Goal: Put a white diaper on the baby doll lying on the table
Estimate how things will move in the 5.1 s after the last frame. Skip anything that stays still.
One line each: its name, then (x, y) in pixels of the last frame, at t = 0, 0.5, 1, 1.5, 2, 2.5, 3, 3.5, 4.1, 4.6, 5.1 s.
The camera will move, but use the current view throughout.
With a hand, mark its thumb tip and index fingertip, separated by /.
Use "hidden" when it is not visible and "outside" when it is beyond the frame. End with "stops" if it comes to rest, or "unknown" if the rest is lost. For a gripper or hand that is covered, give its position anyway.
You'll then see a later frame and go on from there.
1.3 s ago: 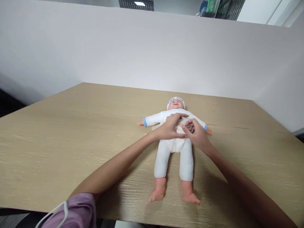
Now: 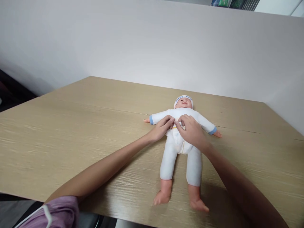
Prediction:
baby doll in white outfit: (183, 130) (183, 130) (183, 130) (183, 130) (183, 130) (183, 130) (183, 130) (183, 130) (182, 129) outside outside
white diaper: (182, 137) (183, 135) (184, 137) (184, 137) (183, 138) (182, 139) (182, 139) (183, 139) (181, 136) outside outside
left hand: (176, 118)/(173, 125) (180, 156)/(179, 156) (182, 154)/(174, 153) (178, 152)/(175, 152) (178, 149)/(170, 143) (180, 149)/(178, 148) (179, 146)/(177, 146) (175, 146)/(172, 143) (166, 121)/(163, 116) outside outside
right hand: (177, 123)/(181, 127) (184, 146)/(184, 143) (185, 155)/(186, 154) (184, 160)/(184, 152) (188, 153)/(192, 149) (188, 152)/(189, 152) (187, 153)/(188, 155) (191, 151)/(192, 153) (199, 123)/(197, 120) (231, 209)/(213, 185) outside

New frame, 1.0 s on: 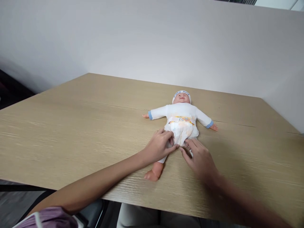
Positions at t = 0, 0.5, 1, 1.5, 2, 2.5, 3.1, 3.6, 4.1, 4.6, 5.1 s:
baby doll in white outfit: (182, 124) (182, 124) (182, 124) (182, 124) (182, 124) (182, 124) (180, 124) outside outside outside outside
white diaper: (181, 131) (181, 131) (181, 132) (180, 133) (180, 133) (181, 132) (179, 131) outside outside outside outside
left hand: (179, 146)/(172, 145) (176, 145)/(173, 145) (176, 142)/(168, 136) (178, 141)/(175, 140) (176, 139)/(175, 139) (172, 138)/(170, 136) (165, 116)/(161, 111) outside/(154, 217) outside outside outside
right hand: (182, 147)/(183, 146) (181, 151)/(181, 144) (185, 145)/(189, 141) (185, 144)/(186, 144) (184, 145)/(185, 147) (188, 143)/(189, 145) (196, 117)/(195, 115) (222, 191)/(207, 171) outside/(173, 215) outside (196, 225)/outside

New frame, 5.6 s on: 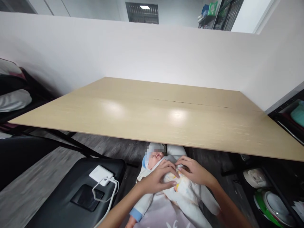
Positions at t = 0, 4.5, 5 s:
baby doll in white outfit: (175, 182) (175, 186) (170, 192)
white diaper: (186, 184) (181, 150) hidden
left hand: (177, 186)/(178, 179) (200, 213)/(202, 193) (132, 195)/(131, 180)
right hand: (178, 169)/(173, 168) (178, 163)/(172, 154) (175, 161)/(169, 150)

